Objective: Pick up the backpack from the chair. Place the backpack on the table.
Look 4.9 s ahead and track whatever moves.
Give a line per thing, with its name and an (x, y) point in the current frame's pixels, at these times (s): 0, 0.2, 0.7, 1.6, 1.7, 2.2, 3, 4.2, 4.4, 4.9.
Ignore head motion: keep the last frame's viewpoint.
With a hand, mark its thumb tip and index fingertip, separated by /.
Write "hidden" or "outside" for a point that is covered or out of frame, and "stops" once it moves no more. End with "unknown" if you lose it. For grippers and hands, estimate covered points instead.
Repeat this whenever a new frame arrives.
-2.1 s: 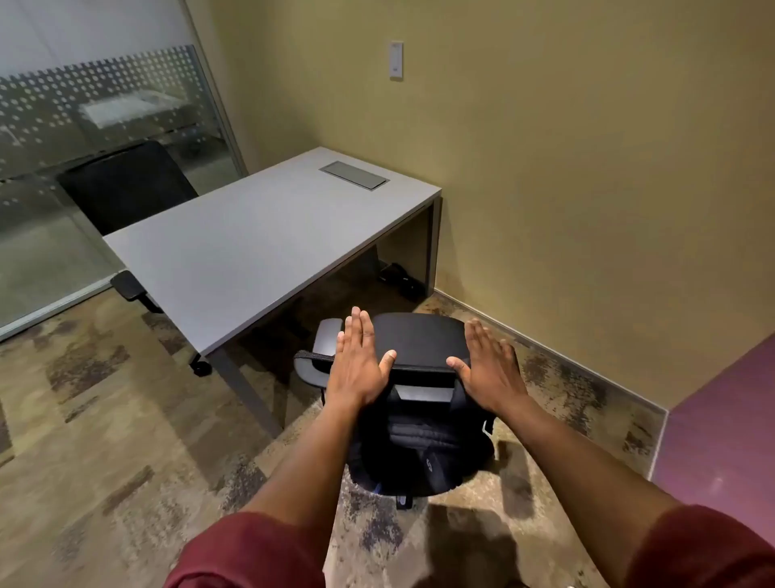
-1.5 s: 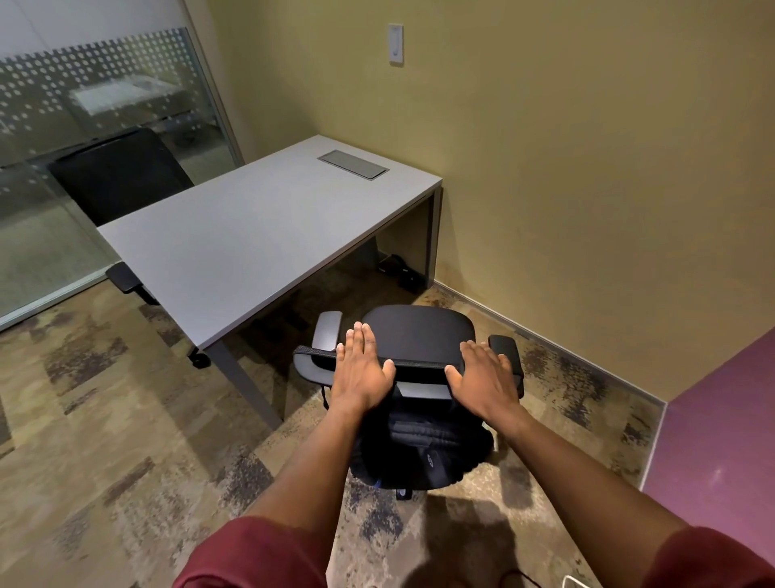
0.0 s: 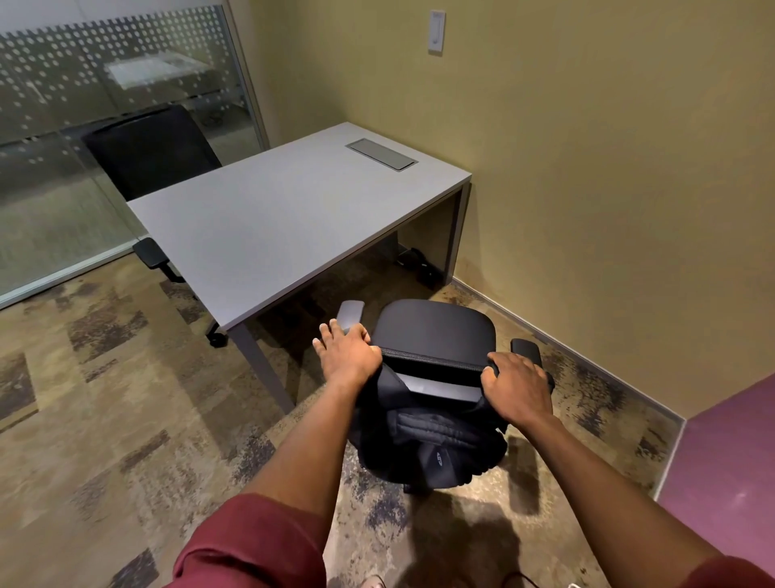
black backpack: (429, 439) (428, 439) (423, 437) (428, 436) (430, 437) (436, 447) (489, 480) (719, 483) (735, 463) (730, 397)
left hand: (370, 348)/(364, 336) (364, 348)/(343, 327) (347, 347)/(321, 330) (332, 365)/(315, 368) (333, 367)/(316, 371) (340, 382)/(319, 392) (417, 397)/(394, 404) (687, 431)/(684, 404) (707, 385)/(709, 381) (715, 312)/(726, 305)
right hand: (489, 369)/(491, 355) (489, 369)/(491, 356) (489, 369)/(493, 356) (502, 367)/(523, 368) (508, 365)/(527, 368) (521, 366)/(546, 364) (576, 391)/(596, 387) outside outside outside

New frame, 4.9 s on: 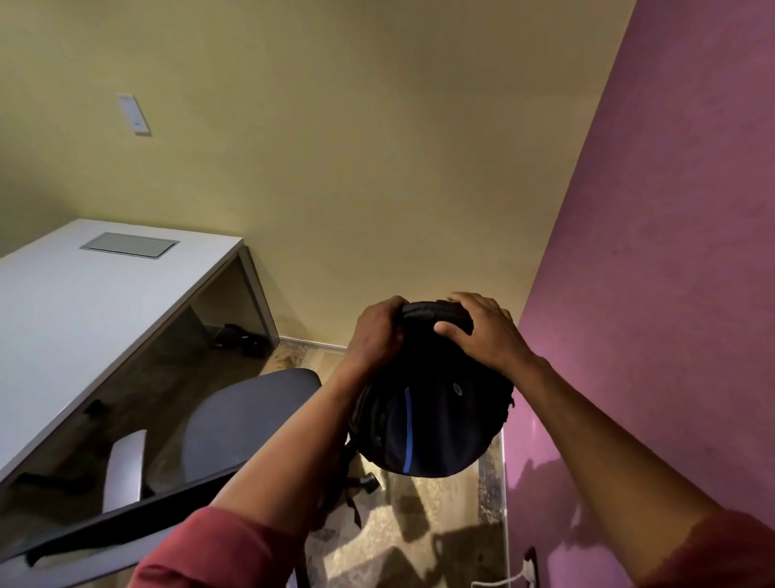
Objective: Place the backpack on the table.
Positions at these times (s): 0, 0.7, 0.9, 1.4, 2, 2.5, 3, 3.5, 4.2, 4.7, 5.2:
black backpack: (431, 394) (389, 306) (385, 291) (371, 265) (339, 229) (287, 210) (213, 179) (165, 166) (155, 169) (169, 176) (168, 177)
left hand: (400, 324)/(406, 315) (357, 259)/(351, 251) (353, 242)/(349, 235) (344, 226)/(340, 219) (299, 197)/(299, 186) (245, 180)/(245, 173) (159, 144)/(163, 146) (121, 139)/(117, 140) (172, 151)/(141, 148) (197, 196)/(161, 180) (172, 193)/(157, 189)
right hand: (435, 324)/(448, 299) (406, 248)/(401, 238) (404, 233)/(397, 223) (390, 219)/(381, 210) (344, 185)/(334, 180) (288, 171)/(276, 167) (192, 131)/(196, 133) (117, 121)/(124, 125) (131, 134)/(127, 128) (143, 134)/(138, 132) (148, 135)/(140, 132)

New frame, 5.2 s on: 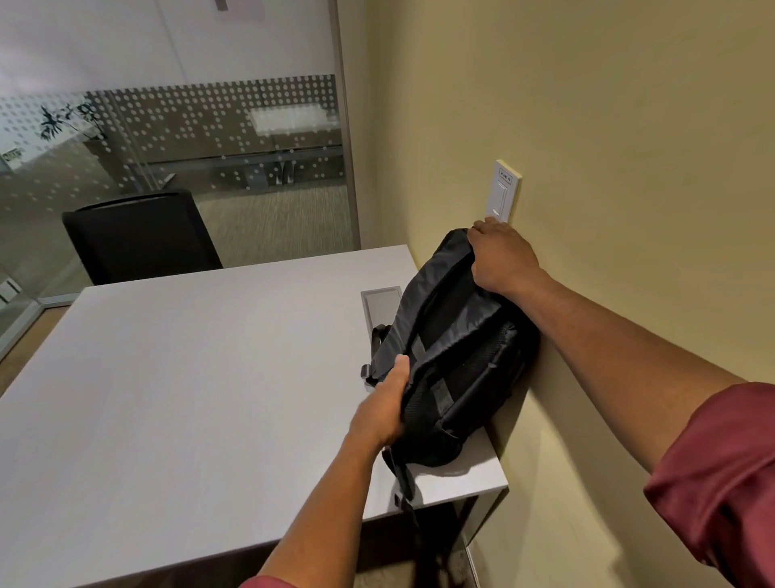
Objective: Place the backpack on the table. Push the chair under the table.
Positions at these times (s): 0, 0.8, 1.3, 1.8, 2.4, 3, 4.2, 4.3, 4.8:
left hand: (424, 392)/(417, 358) (425, 404)/(396, 366) (376, 455)/(357, 401) outside/(296, 536) outside outside unknown
right hand: (485, 260)/(480, 244) (469, 266)/(479, 233) (440, 340)/(457, 282) (401, 527)/(429, 450) outside outside unknown

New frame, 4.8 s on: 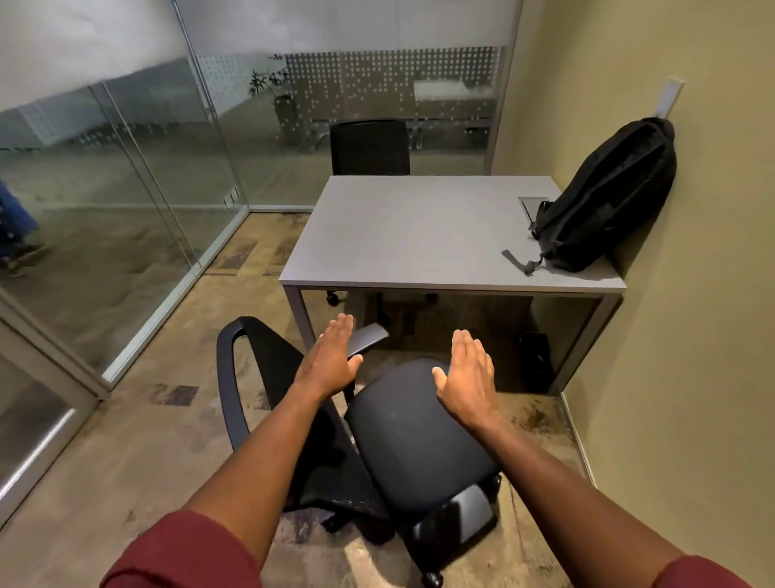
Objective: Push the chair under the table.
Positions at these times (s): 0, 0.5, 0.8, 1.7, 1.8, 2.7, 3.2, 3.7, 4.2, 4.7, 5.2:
black office chair: (381, 451) (381, 451) (379, 448) (378, 436) (381, 436) (418, 416) (433, 399) (440, 389) (447, 363) (438, 347) (432, 337)
left hand: (358, 354)/(346, 312) (293, 353)/(295, 318) (273, 358)/(280, 330) (264, 348)/(276, 328) (267, 349)/(279, 328) (345, 364)/(352, 342) (378, 354)/(386, 341) (406, 336)/(402, 308) (417, 305)/(415, 280) (411, 282)/(410, 259) (404, 261)/(405, 240)
right hand: (436, 366)/(461, 331) (347, 375)/(383, 350) (277, 386)/(320, 364) (223, 415)/(295, 379) (229, 416)/(299, 378) (382, 399)/(420, 379) (445, 371)/(458, 361) (472, 345)/(484, 320) (480, 307)/(488, 288) (470, 278)/(477, 262) (459, 259)/(467, 247)

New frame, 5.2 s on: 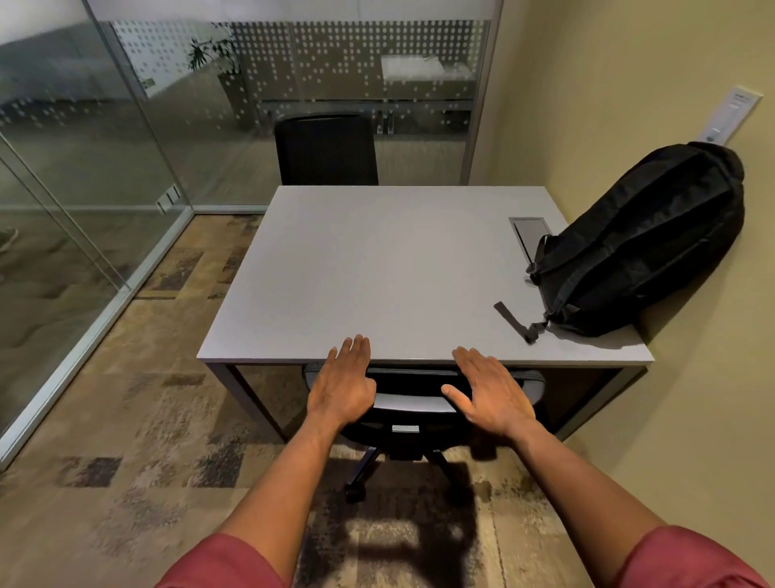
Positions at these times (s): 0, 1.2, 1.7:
black office chair: (408, 410) (426, 378) (419, 381)
left hand: (362, 378)/(363, 336) (373, 343)/(371, 315) (379, 340)/(371, 315)
right hand: (445, 384)/(456, 348) (449, 350)/(456, 322) (448, 350)/(462, 320)

